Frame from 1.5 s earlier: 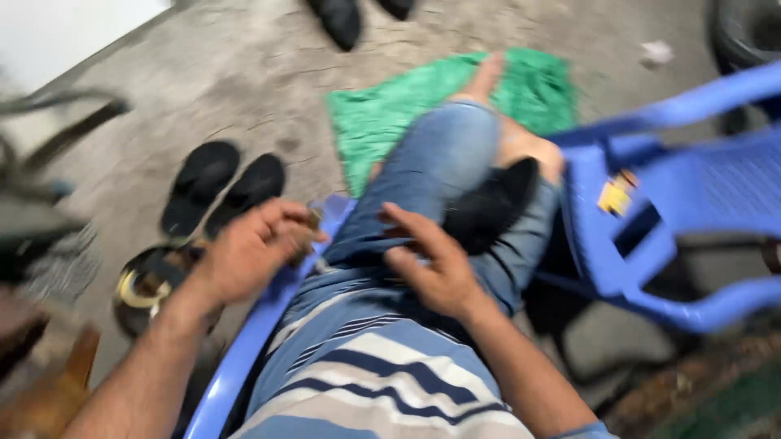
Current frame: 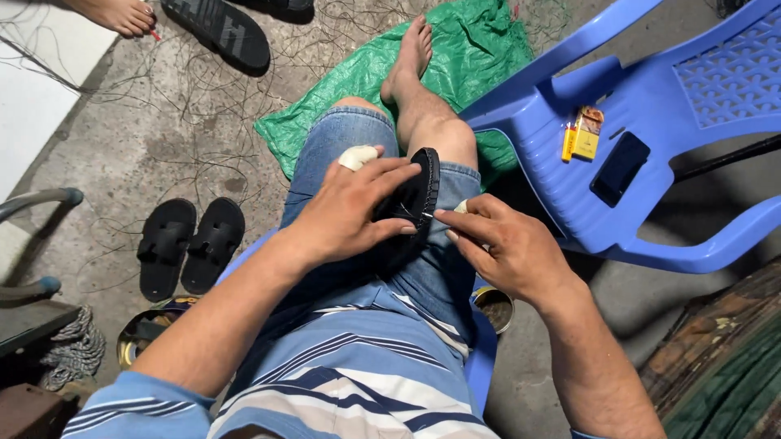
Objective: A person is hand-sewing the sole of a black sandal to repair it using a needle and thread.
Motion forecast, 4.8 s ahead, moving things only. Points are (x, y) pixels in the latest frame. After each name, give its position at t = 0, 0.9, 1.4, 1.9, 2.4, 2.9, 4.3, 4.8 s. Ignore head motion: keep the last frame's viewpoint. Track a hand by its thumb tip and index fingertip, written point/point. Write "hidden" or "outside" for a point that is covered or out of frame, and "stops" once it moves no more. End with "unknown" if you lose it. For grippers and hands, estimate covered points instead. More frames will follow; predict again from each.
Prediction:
black sandal: (410, 207) (417, 200) (416, 202) (418, 202) (420, 199) (425, 187) (426, 197) (433, 199)
sewing awl with brass collar: (447, 219) (458, 215) (461, 218) (462, 222) (456, 214) (464, 209) (456, 210) (454, 212)
left hand: (413, 232)/(417, 168) (425, 222)/(433, 172) (426, 224)/(432, 172) (427, 223)/(433, 172) (429, 222)/(434, 173) (444, 218)/(453, 173) (414, 220)/(421, 215) (432, 220)/(436, 213)
right hand: (451, 235)/(439, 217) (453, 231)/(450, 209) (457, 235)/(456, 217) (460, 239)/(454, 218) (465, 228)/(451, 211) (469, 229)/(455, 206) (450, 218)/(450, 206) (447, 223)/(446, 209)

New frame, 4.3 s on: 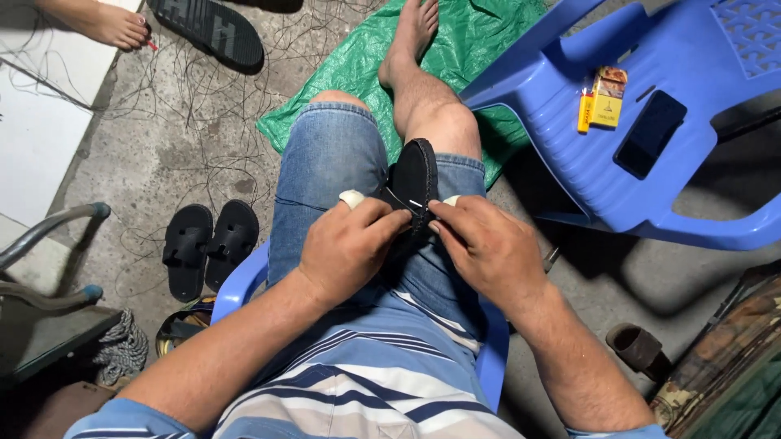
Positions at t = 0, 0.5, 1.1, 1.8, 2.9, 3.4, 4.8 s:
black sandal: (409, 198) (411, 201) (412, 199) (396, 213) (394, 214) (403, 211) (408, 208)
black sewing thread: (397, 200) (397, 198) (403, 204) (371, 219) (340, 226) (394, 209) (400, 213)
left hand: (397, 223)/(404, 218) (413, 225)/(416, 217) (391, 216)/(395, 211) (340, 253)/(334, 253) (276, 251)/(276, 248) (375, 224)/(383, 208) (382, 237)/(388, 218)

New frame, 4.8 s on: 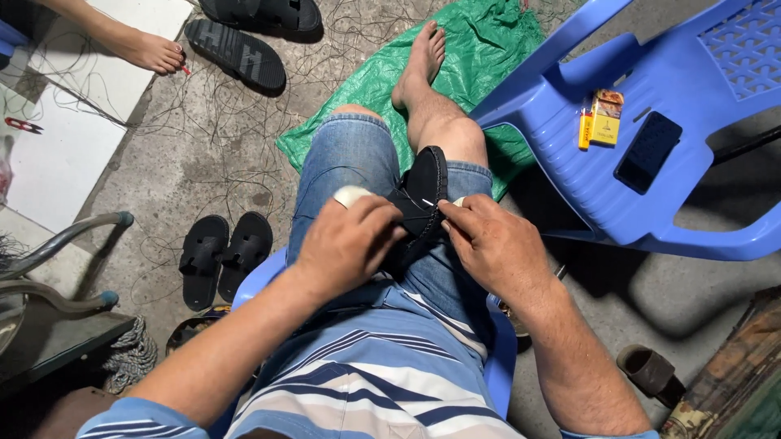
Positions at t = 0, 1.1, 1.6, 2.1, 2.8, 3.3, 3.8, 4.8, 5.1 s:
black sandal: (420, 205) (423, 203) (414, 208) (410, 207) (411, 195) (404, 208) (408, 205) (401, 207) (408, 200)
sewing awl with brass collar: (449, 210) (451, 212) (499, 217) (488, 213) (428, 228) (547, 209) (480, 210) (481, 198) (446, 207)
black sewing thread: (412, 210) (414, 197) (457, 204) (440, 208) (402, 221) (391, 214) (419, 208) (338, 192) (409, 209)
left hand: (396, 230)/(402, 212) (414, 206)/(407, 182) (413, 191)/(433, 182) (382, 206)/(392, 178) (399, 244)/(412, 201) (364, 219)/(371, 219) (396, 205)/(404, 193) (182, 148)/(161, 142) (410, 221)/(408, 189)
right hand: (446, 224)/(440, 207) (443, 226)/(440, 206) (504, 246)/(483, 209) (461, 211)/(458, 203) (409, 227)/(405, 212) (522, 195)/(536, 164) (452, 217)/(447, 203) (481, 221)/(462, 190) (461, 224)/(437, 202)

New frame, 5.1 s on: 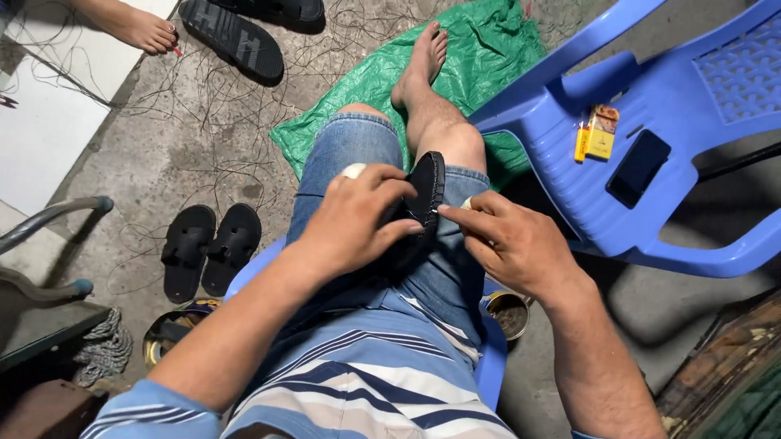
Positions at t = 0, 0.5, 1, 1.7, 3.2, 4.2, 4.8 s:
black sandal: (417, 207) (424, 198) (422, 194) (433, 190) (426, 195) (428, 211) (423, 206)
sewing awl with brass collar: (454, 216) (457, 213) (467, 215) (471, 219) (447, 227) (481, 221) (491, 226)
black sewing thread: (414, 215) (317, 205) (317, 205) (458, 225) (411, 216) (427, 203) (448, 217)
left hand: (417, 227)/(416, 195) (429, 219)/(430, 214) (441, 220)/(444, 214) (451, 223)/(460, 216) (418, 240)/(426, 196) (420, 229)/(427, 196) (436, 236)/(441, 190)
right hand: (468, 234)/(445, 211) (471, 231)/(448, 209) (474, 229)/(460, 209) (468, 230)/(457, 214) (433, 229)/(421, 217) (453, 221)/(450, 213) (462, 225)/(462, 230)

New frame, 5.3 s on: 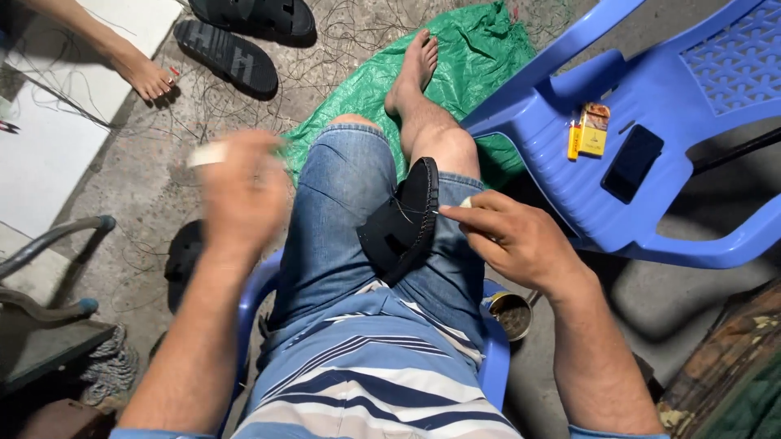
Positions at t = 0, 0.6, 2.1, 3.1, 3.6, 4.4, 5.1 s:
black sandal: (402, 222) (421, 198) (423, 199) (426, 209) (425, 211) (414, 199) (420, 216)
sewing awl with brass collar: (456, 216) (458, 210) (454, 214) (455, 213) (507, 206) (433, 218) (471, 216)
black sewing thread: (360, 195) (330, 188) (329, 163) (417, 213) (465, 201) (405, 215) (419, 214)
left hand: (270, 159)/(285, 145) (437, 217)/(436, 213) (419, 223)/(418, 207) (417, 205)/(419, 183) (431, 206)/(455, 195) (406, 212)/(407, 183) (383, 235)/(403, 245)
right hand: (465, 226)/(444, 209) (468, 228)/(449, 209) (459, 230)/(443, 211) (456, 226)/(446, 208) (514, 232)/(489, 196) (410, 218)/(407, 205) (444, 213)/(441, 207)

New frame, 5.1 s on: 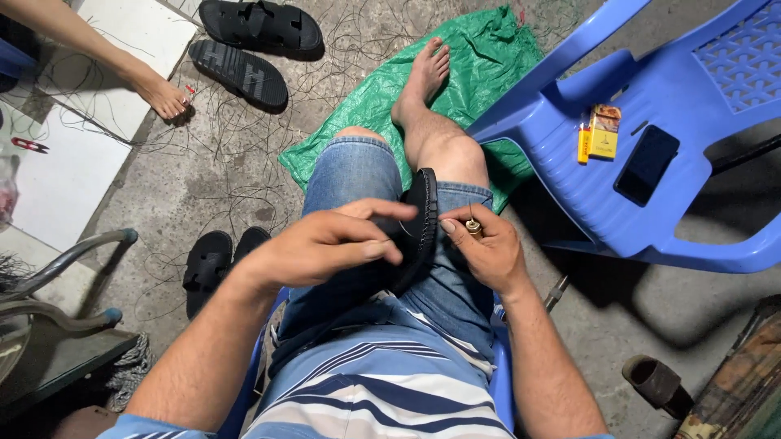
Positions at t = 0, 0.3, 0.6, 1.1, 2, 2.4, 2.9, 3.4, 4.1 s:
black sandal: (414, 229) (412, 226) (414, 228) (401, 229) (422, 207) (421, 198) (419, 216) (429, 216) (414, 218)
sewing awl with brass collar: (472, 224) (478, 224) (480, 222) (497, 194) (457, 218) (461, 213) (461, 217) (462, 215) (475, 214)
black sewing thread: (421, 223) (422, 218) (423, 221) (348, 203) (336, 201) (336, 201) (415, 227) (444, 214) (449, 214)
left hand: (378, 248)/(400, 258) (419, 239)/(416, 209) (412, 220)/(423, 210) (213, 140)/(213, 137) (435, 227)/(437, 220) (438, 223)/(442, 213) (400, 226)/(395, 225) (429, 228)/(453, 199) (417, 228)/(435, 181)
right hand: (445, 222)/(442, 216) (447, 223)/(444, 214) (448, 219)/(446, 215) (500, 208)/(481, 183) (467, 231)/(446, 217) (472, 222)/(452, 206) (467, 228)/(450, 214) (464, 232)/(451, 213) (461, 217)/(457, 214)

